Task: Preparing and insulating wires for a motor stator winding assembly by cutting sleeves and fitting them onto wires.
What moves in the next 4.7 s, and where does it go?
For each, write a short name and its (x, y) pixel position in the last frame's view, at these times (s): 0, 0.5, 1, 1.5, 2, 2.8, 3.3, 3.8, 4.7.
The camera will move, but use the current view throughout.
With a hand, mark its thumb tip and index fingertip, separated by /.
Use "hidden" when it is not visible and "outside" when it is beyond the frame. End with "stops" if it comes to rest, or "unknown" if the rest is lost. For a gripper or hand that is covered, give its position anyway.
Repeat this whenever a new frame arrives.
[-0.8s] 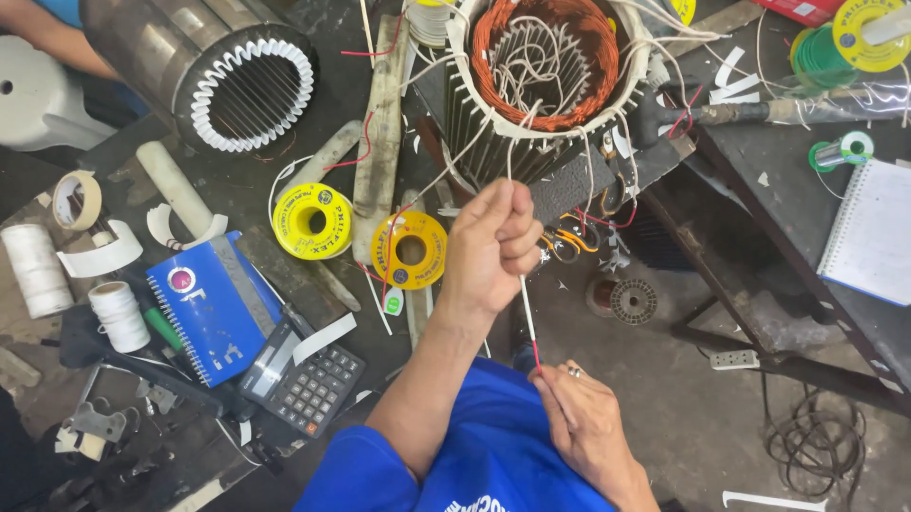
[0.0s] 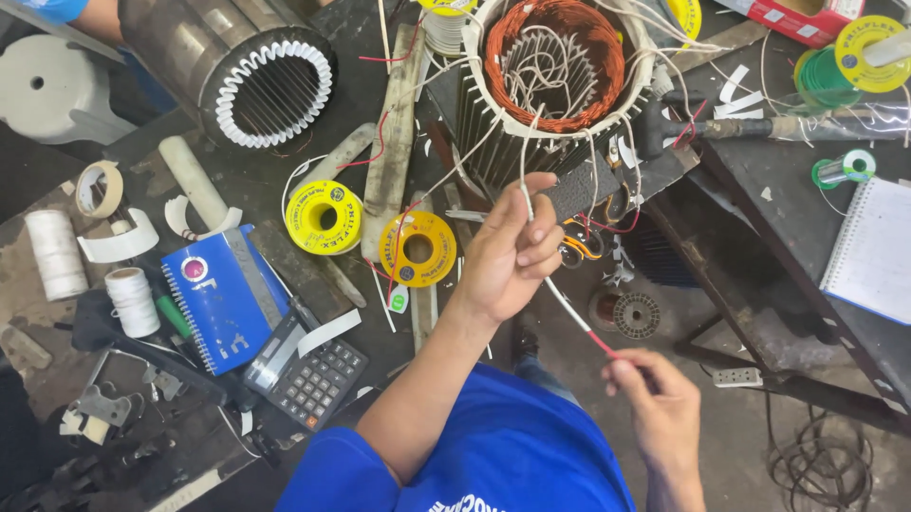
red-tipped stator lead wire with white sleeve: (542, 267) (559, 238) (540, 245) (531, 249) (544, 248) (559, 230) (536, 243) (544, 248) (555, 245)
left hand: (521, 197)/(552, 180) (554, 201)/(585, 206) (527, 182)/(554, 187) (530, 202)/(549, 222) (539, 181)/(550, 210) (561, 204)/(593, 201) (542, 177)/(581, 187) (528, 185)/(542, 216) (543, 187)/(575, 202)
right hand: (616, 364)/(611, 359) (601, 294)/(592, 274) (559, 317)/(547, 328) (543, 330)/(539, 324) (556, 349)/(539, 360) (578, 221)/(539, 229) (539, 312)/(533, 326) (553, 341)/(534, 338) (572, 342)/(560, 337)

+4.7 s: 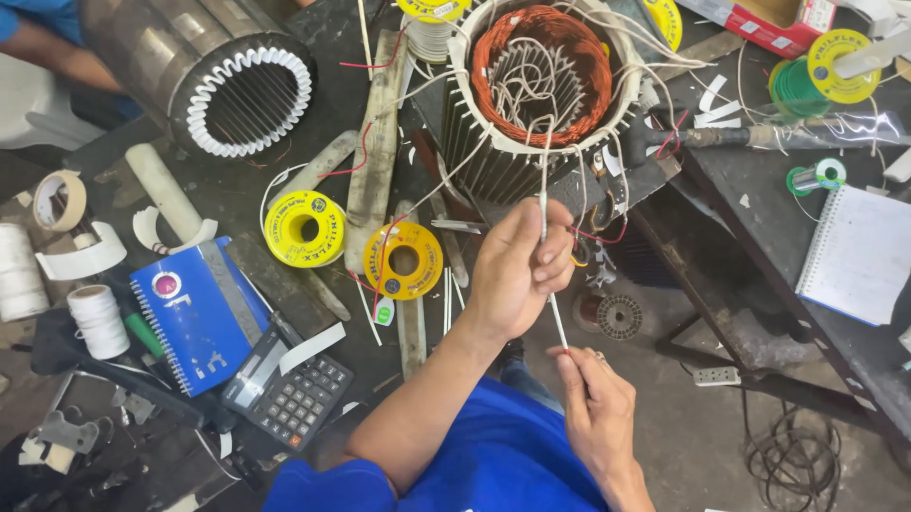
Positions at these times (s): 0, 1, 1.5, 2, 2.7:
red-tipped stator lead wire with white sleeve: (547, 263) (536, 262) (525, 272) (525, 273) (497, 233)
left hand: (535, 206)/(568, 221) (538, 198)/(569, 206) (517, 220)/(543, 241) (512, 201)/(528, 231) (493, 201)/(534, 217)
right hand: (564, 359)/(551, 353) (561, 361)/(555, 344) (548, 362)/(537, 346) (544, 367)/(538, 373) (550, 357)/(541, 331)

